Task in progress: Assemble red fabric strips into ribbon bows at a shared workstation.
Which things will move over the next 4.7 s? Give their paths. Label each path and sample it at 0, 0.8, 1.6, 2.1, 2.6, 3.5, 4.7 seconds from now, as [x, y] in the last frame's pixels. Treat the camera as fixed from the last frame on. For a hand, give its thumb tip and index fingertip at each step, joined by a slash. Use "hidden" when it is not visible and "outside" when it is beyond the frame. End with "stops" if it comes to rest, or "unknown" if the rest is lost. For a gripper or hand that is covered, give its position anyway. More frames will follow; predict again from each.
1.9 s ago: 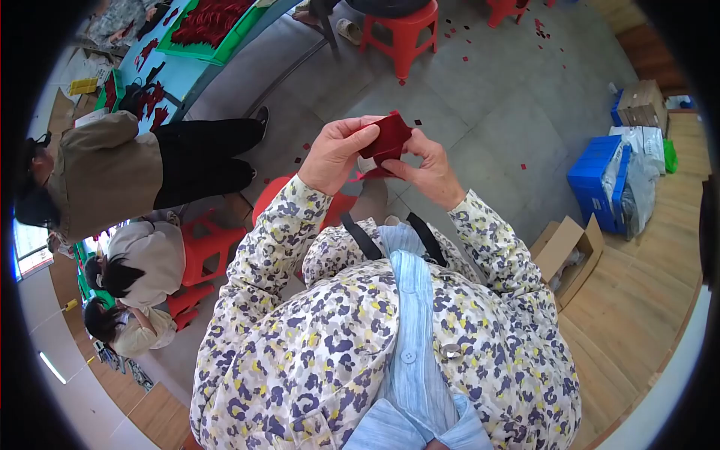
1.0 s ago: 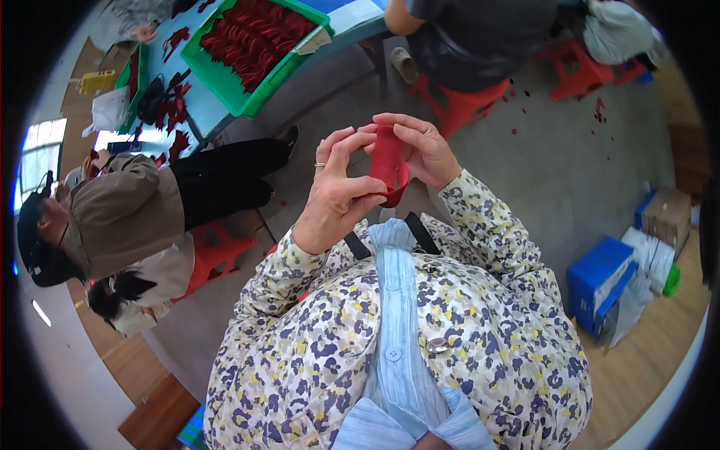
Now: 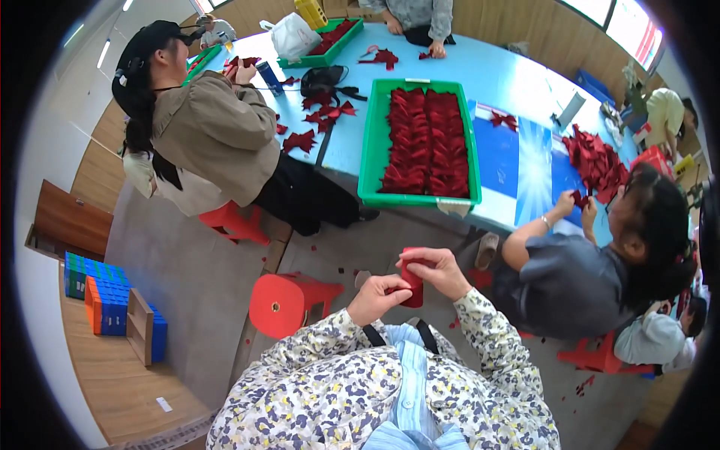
red fabric ribbon strip: [412, 281] [329, 184] [337, 156] [402, 268] [393, 271] [390, 257] [461, 238]
left hand: [407, 294]/[412, 292] [323, 197]/[329, 200] [335, 168]/[341, 170] [400, 278]/[397, 263] [397, 283]/[402, 283] [387, 266]/[391, 266] [468, 222]/[472, 219]
right hand: [411, 267]/[402, 257] [336, 170]/[329, 160] [340, 137]/[331, 132] [405, 253]/[396, 243] [390, 261]/[380, 248] [391, 255]/[384, 244] [453, 260]/[454, 252]

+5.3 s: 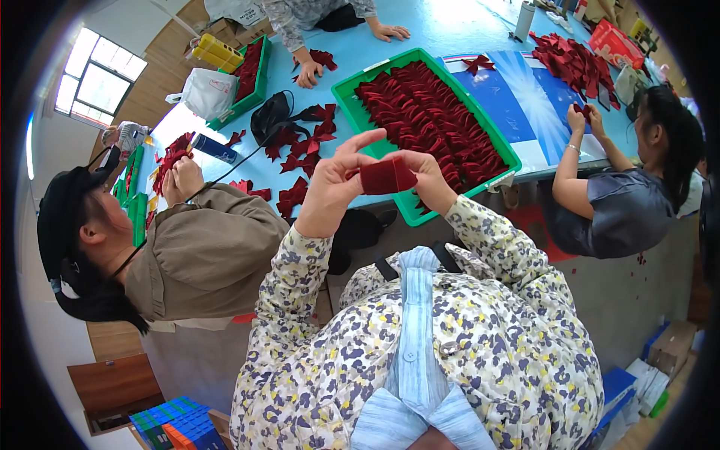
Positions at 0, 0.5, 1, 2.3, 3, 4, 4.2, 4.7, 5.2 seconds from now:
red fabric ribbon strip: [386, 177] [369, 172] [347, 168] [365, 189] [366, 209] [361, 189] [352, 198] [330, 202] [326, 204]
left hand: [375, 172]/[383, 166] [366, 198]/[374, 189] [353, 194]/[357, 182] [363, 183]/[369, 175] [366, 196]/[366, 192] [355, 197]/[353, 191] [341, 196]/[338, 191] [316, 193]/[313, 185] [309, 191]/[311, 184]
right hand: [392, 174]/[382, 167] [380, 141]/[364, 135] [343, 151]/[330, 139] [383, 170]/[370, 158] [369, 203]/[367, 202] [373, 180]/[369, 186] [363, 191]/[358, 196] [339, 201]/[329, 208] [334, 201]/[327, 209]

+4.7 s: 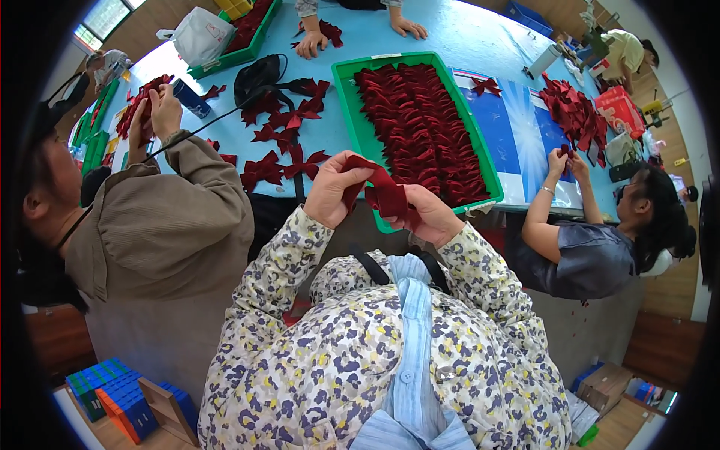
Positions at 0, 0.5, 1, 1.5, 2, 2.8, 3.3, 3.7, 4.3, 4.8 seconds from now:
red fabric ribbon strip: [384, 191] [380, 193] [387, 193] [369, 201] [364, 203] [375, 203] [376, 200] [374, 196] [374, 214] [380, 213]
left hand: [371, 175]/[368, 163] [366, 170]/[369, 162] [358, 164]/[365, 157] [346, 186]/[345, 178] [339, 194]/[343, 190] [354, 204]/[358, 197] [353, 206]/[355, 200] [355, 210]/[357, 203] [361, 226]/[364, 217] [369, 220]/[372, 214]
right hand: [393, 193]/[376, 197] [390, 192]/[377, 199] [394, 188]/[378, 193] [375, 191]/[359, 194] [370, 192]/[355, 196] [383, 195]/[367, 195] [381, 196]/[373, 200] [383, 195]/[370, 193] [378, 212]/[369, 209] [386, 211]/[376, 208]

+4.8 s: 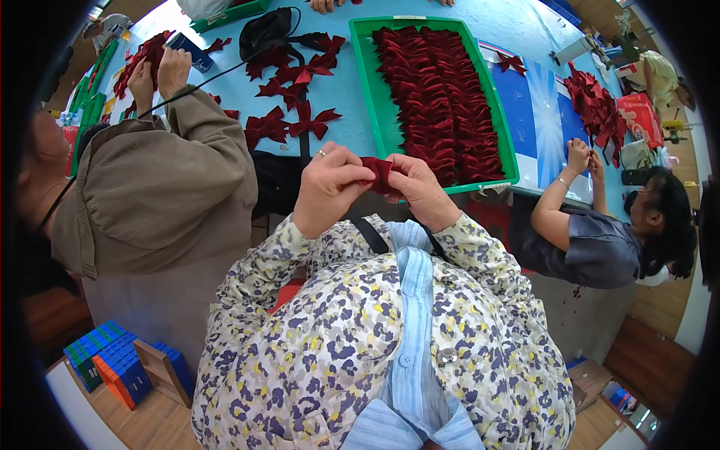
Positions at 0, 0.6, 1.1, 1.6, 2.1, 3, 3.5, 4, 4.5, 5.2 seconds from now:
red fabric ribbon strip: [378, 174] [369, 178] [364, 178] [366, 176] [376, 183] [368, 172] [385, 146] [399, 131] [400, 143] [436, 135]
left hand: [364, 183]/[368, 175] [351, 183]/[354, 173] [350, 186]/[352, 177] [352, 185]/[352, 177] [363, 190]/[360, 184] [348, 168]/[349, 168] [361, 168]/[353, 157] [398, 156]/[390, 145] [397, 159]/[393, 153] [437, 149]/[434, 142]
right hand: [385, 172]/[373, 169] [378, 175]/[365, 170] [371, 176]/[363, 173] [372, 175]/[361, 172] [377, 177]/[368, 175] [380, 171]/[369, 167] [394, 159]/[388, 153] [410, 150]/[407, 145] [405, 149]/[404, 143] [436, 152]/[437, 139]

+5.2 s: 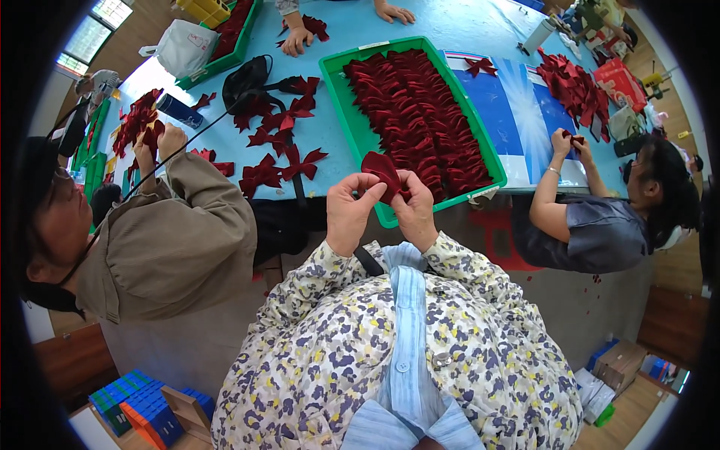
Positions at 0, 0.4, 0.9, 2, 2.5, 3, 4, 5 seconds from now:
red fabric ribbon strip: [384, 175] [387, 175] [395, 177] [402, 162] [410, 161] [395, 174] [399, 170] [342, 135]
left hand: [383, 188]/[381, 182] [384, 185]/[384, 181] [394, 189]/[389, 184] [400, 177]/[398, 170] [405, 174]/[399, 164] [359, 145]/[354, 134] [376, 150]/[387, 137] [319, 121]/[325, 117]
right hand: [387, 189]/[388, 177] [395, 194]/[391, 178] [399, 192]/[398, 178] [406, 177]/[406, 164] [410, 173]/[405, 160] [403, 182]/[396, 165] [412, 175]/[399, 171] [353, 139]/[342, 137]

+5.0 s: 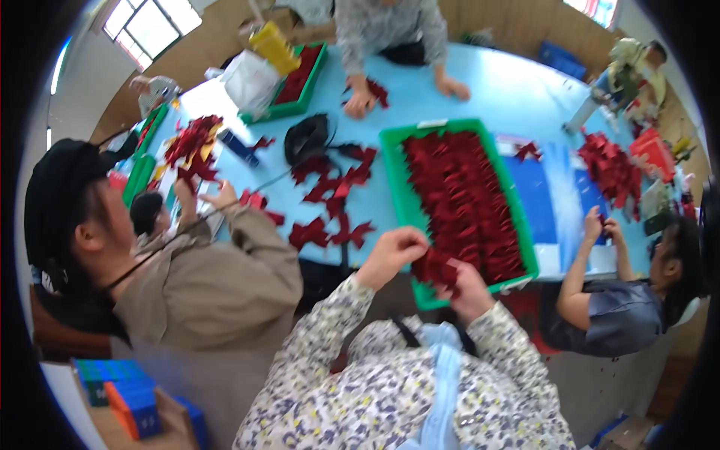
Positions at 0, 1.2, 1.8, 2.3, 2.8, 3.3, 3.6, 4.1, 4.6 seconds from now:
red fabric ribbon strip: [435, 269] [406, 295] [407, 290] [421, 292] [488, 209] [538, 182] [528, 184] [478, 223] [443, 232]
left hand: [421, 256]/[425, 252] [393, 283]/[396, 279] [391, 282]/[395, 278] [404, 282]/[408, 278] [477, 203]/[477, 200] [535, 181]/[530, 176] [521, 183]/[517, 178] [463, 221]/[463, 214] [427, 228]/[429, 223]
right hand: [442, 272]/[433, 268] [419, 294]/[407, 289] [417, 292]/[407, 287] [431, 291]/[419, 287] [494, 209]/[483, 210] [537, 184]/[530, 186] [529, 184]/[521, 186] [482, 221]/[472, 222] [447, 231]/[439, 233]

